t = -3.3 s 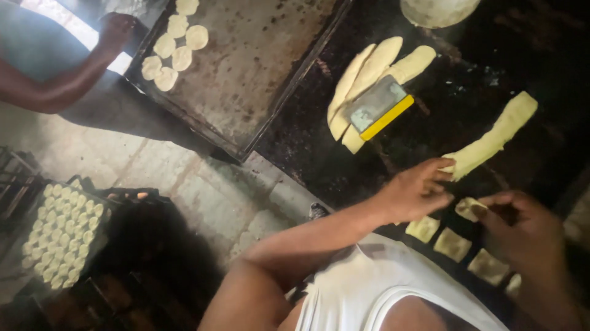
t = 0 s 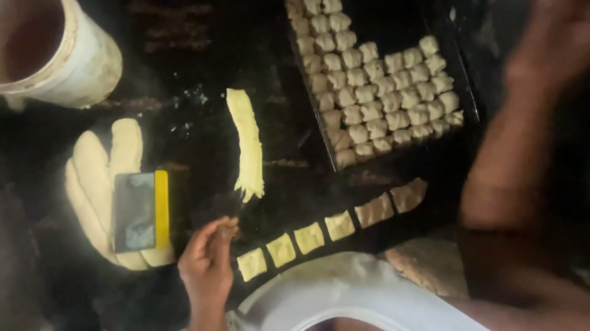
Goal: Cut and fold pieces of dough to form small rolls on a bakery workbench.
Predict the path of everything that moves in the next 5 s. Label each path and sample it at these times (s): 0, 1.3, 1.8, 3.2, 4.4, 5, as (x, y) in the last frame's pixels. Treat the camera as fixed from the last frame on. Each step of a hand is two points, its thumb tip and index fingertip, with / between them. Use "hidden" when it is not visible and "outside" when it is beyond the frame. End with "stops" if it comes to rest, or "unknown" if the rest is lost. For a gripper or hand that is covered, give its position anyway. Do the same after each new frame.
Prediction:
small dough piece: (252, 265) (252, 265) (252, 266) (221, 268) (251, 256) (242, 261)
left hand: (225, 233)/(223, 222) (223, 259)/(221, 247) (241, 274)/(232, 259) (221, 283)/(198, 270) (241, 288)/(224, 294) (241, 269)/(249, 262)
right hand: outside (392, 58)/(402, 27) (326, 201)/(314, 186) (221, 272)/(220, 261) (260, 259)/(256, 251) (256, 286)/(249, 285)

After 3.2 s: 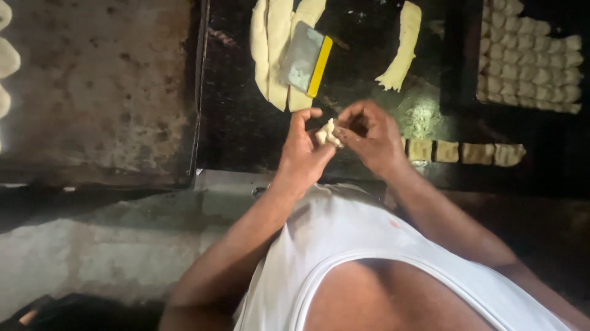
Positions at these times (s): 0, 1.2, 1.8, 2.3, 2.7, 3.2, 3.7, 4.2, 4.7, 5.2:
small dough piece: (327, 135) (357, 138) (347, 138) (371, 131) (383, 127) hidden hidden hidden hidden hidden
small dough piece: (384, 155) (384, 155) (384, 155) (384, 155) (384, 155) (384, 155) (384, 155) (384, 155) (384, 155) (359, 158)
left hand: (333, 141)/(320, 121) (355, 149)/(338, 148) (354, 138)/(358, 139) (354, 138)/(344, 101) (341, 131)/(342, 115) (337, 123)/(333, 108) (333, 129)/(333, 116) (331, 133)/(335, 119) (338, 131)/(339, 122) (358, 170)/(354, 151)
right hand: (340, 131)/(343, 122) (370, 140)/(368, 133) (361, 157)/(366, 148) (382, 136)/(381, 125) (385, 134)/(389, 113) (585, 61)/outside (565, 78)/(573, 75) (574, 70)/(577, 73) (501, 84)/(490, 87) (373, 159)/(374, 153)

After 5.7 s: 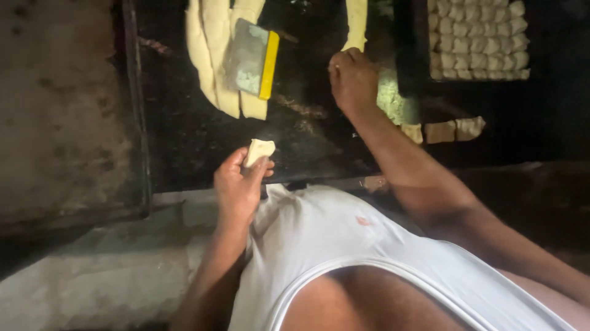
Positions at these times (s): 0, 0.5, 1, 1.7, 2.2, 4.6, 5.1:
small dough piece: (259, 152) (264, 151) (276, 152) (295, 147) (296, 151) hidden hidden
small dough piece: (376, 143) (376, 143) (376, 143) (376, 143) (376, 143) (376, 143) (352, 152)
left hand: (265, 157)/(265, 147) (262, 158)/(262, 152) (277, 164)/(283, 159) (291, 162)/(280, 168) (294, 154)/(304, 143) (294, 114)/(295, 107) (315, 152)/(314, 137)
right hand: (330, 67)/(334, 65) (305, 182)/(296, 178) (284, 148)/(288, 136) (301, 155)/(289, 136) (309, 175)/(308, 152) (533, 45)/(526, 47) (354, 155)/(353, 149)

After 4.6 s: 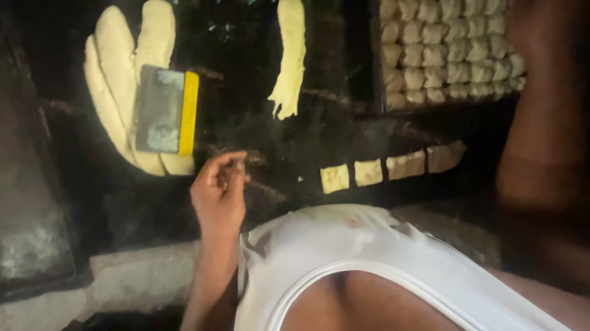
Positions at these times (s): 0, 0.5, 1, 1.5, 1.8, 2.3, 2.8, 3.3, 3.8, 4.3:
small dough piece: (335, 178) (308, 205) (221, 207) (217, 202) (211, 215) (212, 221) (244, 200) (243, 201) (282, 177) (375, 28)
small dough scrap: hidden hidden (278, 95) (241, 236) hidden hidden hidden hidden hidden hidden
left hand: (239, 166)/(240, 156) (271, 203)/(268, 185) (222, 208)/(223, 197) (218, 205)/(213, 191) (231, 226)/(223, 209) (208, 216)/(201, 196) (254, 219)/(230, 179) (245, 197)/(250, 184) (255, 186)/(230, 145) (230, 170)/(218, 149)
right hand: (544, 11)/(534, 15) (316, 202)/(312, 196) (279, 98)/(277, 93) (258, 238)/(244, 228) (218, 210)/(211, 185) (240, 223)/(230, 219) (248, 186)/(247, 175) (267, 207)/(263, 209) (289, 172)/(279, 143) (383, 39)/(397, 16)

